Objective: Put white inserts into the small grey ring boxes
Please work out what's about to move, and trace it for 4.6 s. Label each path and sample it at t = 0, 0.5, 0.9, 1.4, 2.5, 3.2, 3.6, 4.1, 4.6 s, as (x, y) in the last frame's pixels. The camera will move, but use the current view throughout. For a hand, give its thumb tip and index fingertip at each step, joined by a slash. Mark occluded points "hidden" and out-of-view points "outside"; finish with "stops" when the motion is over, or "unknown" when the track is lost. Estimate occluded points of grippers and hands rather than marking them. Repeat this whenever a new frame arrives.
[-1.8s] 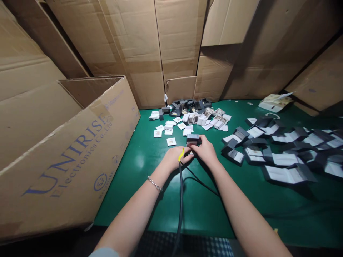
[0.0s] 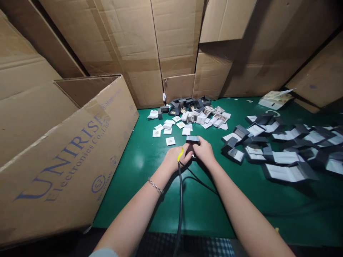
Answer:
small grey ring box: (193, 141) (192, 141) (191, 139) (182, 135) (200, 140) (201, 140) (200, 141) (195, 141) (188, 139)
left hand: (191, 153)/(191, 145) (191, 153)/(191, 151) (193, 152)/(189, 149) (187, 150)/(185, 141) (185, 134)/(185, 131) (171, 128)/(175, 123) (170, 126)/(167, 128) (165, 126)/(160, 125) (166, 134)/(158, 138)
right hand: (193, 143)/(191, 143) (194, 142)/(190, 139) (193, 139)/(197, 129) (189, 143)/(188, 137) (202, 147)/(198, 148) (201, 149)/(197, 149) (200, 149)/(196, 149) (197, 149)/(193, 149) (192, 150)/(186, 141)

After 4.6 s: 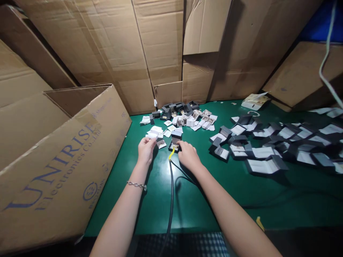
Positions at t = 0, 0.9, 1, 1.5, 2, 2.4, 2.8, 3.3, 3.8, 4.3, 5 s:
white folded insert: (154, 133) (175, 140) (176, 139) (176, 141) (173, 141) (171, 145) (169, 147) (168, 147) (168, 146) (171, 145) (174, 147)
left hand: (157, 138)/(149, 143) (175, 147)/(167, 145) (175, 148)/(167, 146) (172, 148)/(167, 146) (165, 141)/(166, 143) (165, 139)/(170, 143) (167, 140)/(171, 146) (165, 138)/(172, 143) (165, 139)/(171, 144) (167, 141)/(170, 142) (174, 150)/(167, 135)
right hand: (182, 152)/(177, 144) (174, 145)/(181, 128) (174, 145)/(182, 127) (173, 148)/(180, 127) (174, 148)/(173, 136) (173, 152)/(171, 139) (171, 154)/(167, 140) (168, 153)/(166, 138) (169, 151)/(165, 144) (172, 149)/(169, 142) (174, 152)/(171, 147)

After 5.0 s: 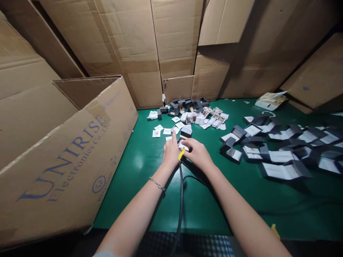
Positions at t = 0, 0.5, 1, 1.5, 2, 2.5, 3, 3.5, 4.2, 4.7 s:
left hand: (183, 148)/(176, 131) (180, 148)/(175, 130) (182, 147)/(178, 131) (184, 147)/(179, 132) (184, 148)/(179, 131) (186, 150)/(181, 133) (183, 150)/(180, 134) (186, 149)/(183, 139) (185, 150)/(185, 148) (181, 147)/(183, 145)
right hand: (184, 149)/(180, 145) (183, 149)/(181, 143) (185, 147)/(182, 140) (185, 145)/(184, 136) (184, 147)/(182, 141) (183, 146)/(180, 140) (182, 147)/(182, 137) (190, 141)/(184, 137) (189, 143)/(188, 137) (188, 146)/(186, 140)

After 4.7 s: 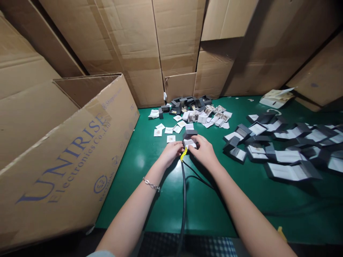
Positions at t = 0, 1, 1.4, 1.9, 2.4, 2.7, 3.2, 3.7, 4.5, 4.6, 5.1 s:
small grey ring box: (190, 138) (192, 138) (192, 139) (186, 137) (181, 141) (186, 140) (187, 140) (188, 140) (180, 136) (183, 138) (182, 140)
left hand: (183, 146)/(186, 144) (190, 144)/(188, 138) (191, 145)/(187, 140) (188, 144)/(188, 140) (181, 139)/(182, 140) (183, 143)/(185, 139) (182, 140)/(187, 139) (183, 141)/(187, 140) (187, 145)/(183, 135) (189, 146)/(185, 136) (186, 140)/(184, 136)
right hand: (191, 145)/(188, 139) (189, 142)/(186, 141) (189, 141)/(186, 141) (189, 143)/(184, 140) (185, 150)/(179, 143) (186, 149)/(181, 145) (186, 148)/(181, 145) (187, 146)/(181, 143) (189, 141)/(187, 135) (190, 141)/(187, 135) (190, 141)/(185, 139)

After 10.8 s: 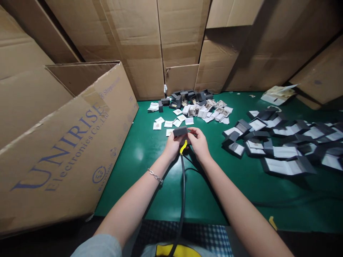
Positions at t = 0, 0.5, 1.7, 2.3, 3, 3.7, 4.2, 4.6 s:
small grey ring box: (181, 134) (185, 133) (185, 136) (187, 139) (190, 136) (192, 135) (190, 135) (188, 137)
white square insert: (169, 132) (169, 132) (169, 132) (169, 132) (171, 128) (186, 135) (199, 127) (195, 130)
left hand: (187, 131)/(186, 131) (188, 138)/(188, 133) (187, 133)/(187, 134) (187, 137)/(187, 137) (171, 130)/(171, 132) (182, 131)/(183, 130) (191, 146)/(189, 140) (191, 148)/(189, 137)
right hand: (187, 133)/(187, 130) (188, 133)/(185, 133) (187, 136)/(184, 136) (191, 135)/(187, 134) (195, 135)/(196, 126) (186, 136)/(184, 129) (199, 129)/(204, 128) (195, 130)/(196, 127)

